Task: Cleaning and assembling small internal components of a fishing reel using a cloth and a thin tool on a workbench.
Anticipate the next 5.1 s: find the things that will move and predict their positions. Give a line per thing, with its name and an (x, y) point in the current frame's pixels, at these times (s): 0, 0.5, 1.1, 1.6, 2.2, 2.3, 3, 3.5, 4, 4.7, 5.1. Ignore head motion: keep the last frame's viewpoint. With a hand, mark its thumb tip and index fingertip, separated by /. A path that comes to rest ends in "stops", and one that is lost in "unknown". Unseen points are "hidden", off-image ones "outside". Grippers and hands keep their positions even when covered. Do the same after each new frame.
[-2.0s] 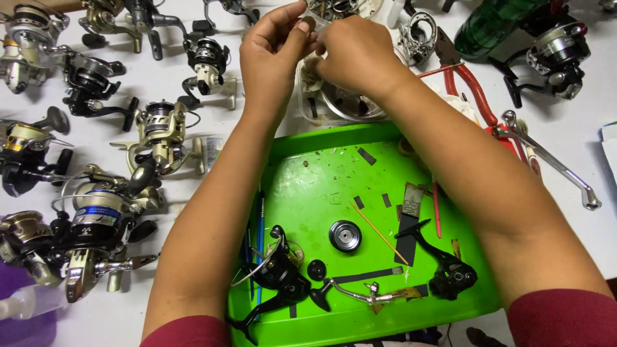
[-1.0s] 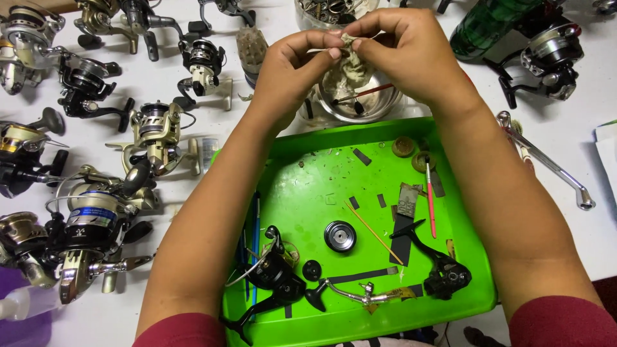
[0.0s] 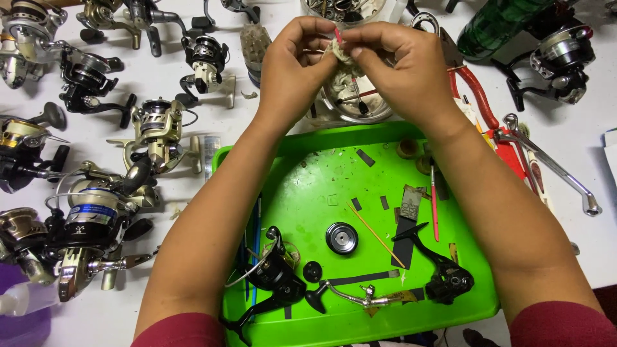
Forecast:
stained beige cloth: (342, 62) (349, 59) (353, 58) (353, 64) (356, 60) (358, 60) (348, 58) (354, 59) (354, 67) (354, 72) (356, 67)
left hand: (339, 50)/(333, 31) (343, 46)/(343, 20) (355, 53)/(353, 50) (353, 50)/(353, 48) (354, 55)/(354, 54) (356, 58)/(353, 56) (344, 49)/(342, 55) (347, 51)/(342, 61) (356, 56)/(351, 60) (350, 64)/(346, 69) (354, 60)/(350, 65)
right hand: (353, 50)/(342, 34) (350, 49)/(351, 44) (357, 53)/(358, 63) (358, 48)/(358, 40) (363, 47)/(361, 44) (362, 45)/(362, 45) (353, 55)/(348, 55) (355, 64)/(357, 76) (361, 59)/(371, 82) (364, 62)/(378, 85) (353, 70)/(373, 91)

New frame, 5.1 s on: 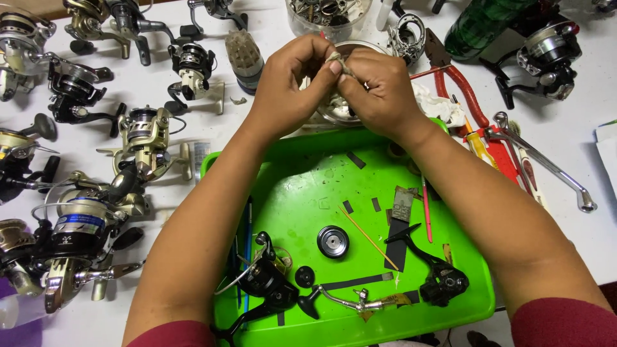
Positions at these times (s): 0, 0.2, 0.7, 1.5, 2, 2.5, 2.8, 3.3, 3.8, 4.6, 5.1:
stained beige cloth: (339, 69) (340, 71) (337, 74) (337, 78) (336, 81) (335, 82) (334, 82) (329, 68) (322, 58) (327, 57) (329, 58)
left hand: (337, 63)/(333, 68) (335, 62)/(334, 65) (339, 59)/(338, 57) (331, 71)/(321, 77) (329, 72)/(315, 85) (331, 73)/(314, 88) (326, 72)/(306, 86) (323, 62)/(315, 78) (329, 63)/(322, 68) (328, 57)/(323, 45) (328, 54)/(323, 39)
right hand: (336, 73)/(358, 93) (338, 75)/(348, 90) (342, 68)/(357, 89) (343, 69)/(358, 89) (341, 73)/(358, 92) (341, 73)/(364, 94) (337, 75)/(358, 94) (333, 66)/(330, 51) (339, 59)/(333, 50) (343, 50)/(343, 52) (354, 56)/(335, 54)

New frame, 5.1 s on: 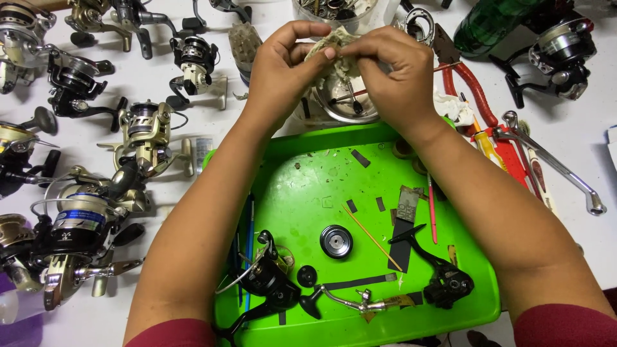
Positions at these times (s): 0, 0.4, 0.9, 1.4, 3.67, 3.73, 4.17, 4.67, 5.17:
stained beige cloth: (335, 53) (335, 56) (330, 50) (319, 51) (338, 47) (329, 41) (351, 58) (365, 35) (358, 37)
left hand: (334, 50)/(329, 34) (329, 48)/(336, 22) (315, 41)/(319, 16) (297, 27)/(273, 50) (346, 81)/(356, 17) (344, 83)/(358, 21) (328, 64)/(372, 37) (286, 38)/outside (282, 39)/outside
right hand: (362, 52)/(342, 50) (341, 52)/(343, 46) (351, 47)/(354, 42) (308, 205)/(306, 204) (352, 46)/(350, 59) (349, 49)/(345, 54) (357, 42)/(347, 43) (368, 16)/(385, 50) (365, 19)/(378, 56)

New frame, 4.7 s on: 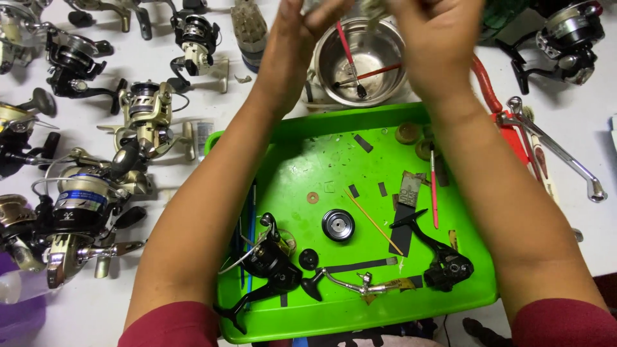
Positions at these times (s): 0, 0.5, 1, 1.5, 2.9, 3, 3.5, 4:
stained beige cloth: (372, 12) (365, 13) (339, 46) (374, 15) (331, 57) (338, 46) (349, 52) hidden
left hand: (291, 11)/outside (287, 13)/outside (327, 46)/outside (330, 46)/outside (246, 1)/outside outside (321, 53)/outside (341, 53)/(364, 8)
right hand: outside/(392, 27) outside/(385, 33) (337, 38)/(327, 35) outside/(365, 5) (329, 47)/(323, 36) (341, 35)/(334, 27) (342, 45)/(337, 52) outside/(391, 21)

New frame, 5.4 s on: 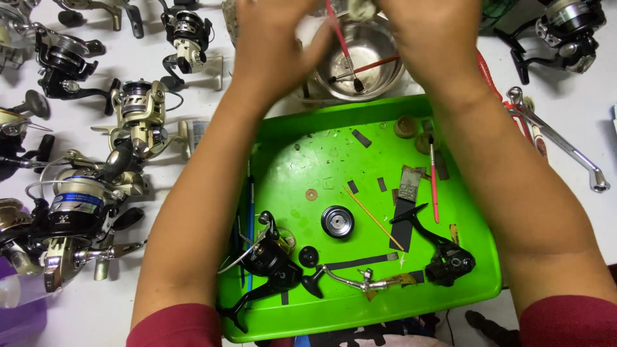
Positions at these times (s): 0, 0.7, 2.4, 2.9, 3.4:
stained beige cloth: hidden (295, 52) (302, 66) stops

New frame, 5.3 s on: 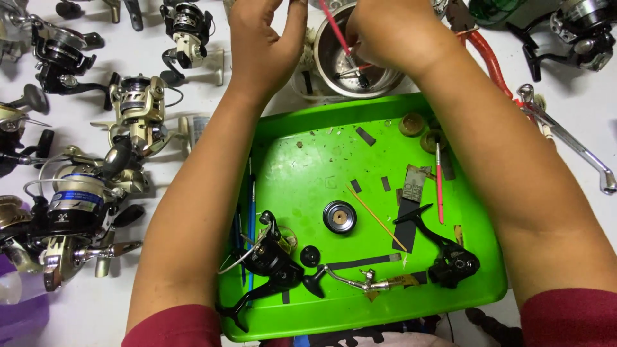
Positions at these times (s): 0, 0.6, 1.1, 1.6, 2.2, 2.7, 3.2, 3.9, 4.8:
small dark sandpaper piece: (356, 185) (356, 185) (356, 185) (356, 185) (356, 183) (369, 123) (391, 21) (350, 1) (357, 5)
left hand: outside outside/(304, 7) (344, 32)/(351, 31) (327, 15)/(318, 32) (316, 10)/(307, 36) outside/(306, 20) (340, 4)/(341, 12) (343, 15)/(346, 16) (342, 20)/(350, 22)
right hand: (364, 47)/(354, 43) (362, 54)/(357, 57) (355, 33)/(362, 37) (360, 64)/(353, 66) (362, 189)/(365, 178) (348, 85)/(349, 88) (360, 3)/(365, 7) (352, 21)/(351, 19) (364, 15)/(356, 26)

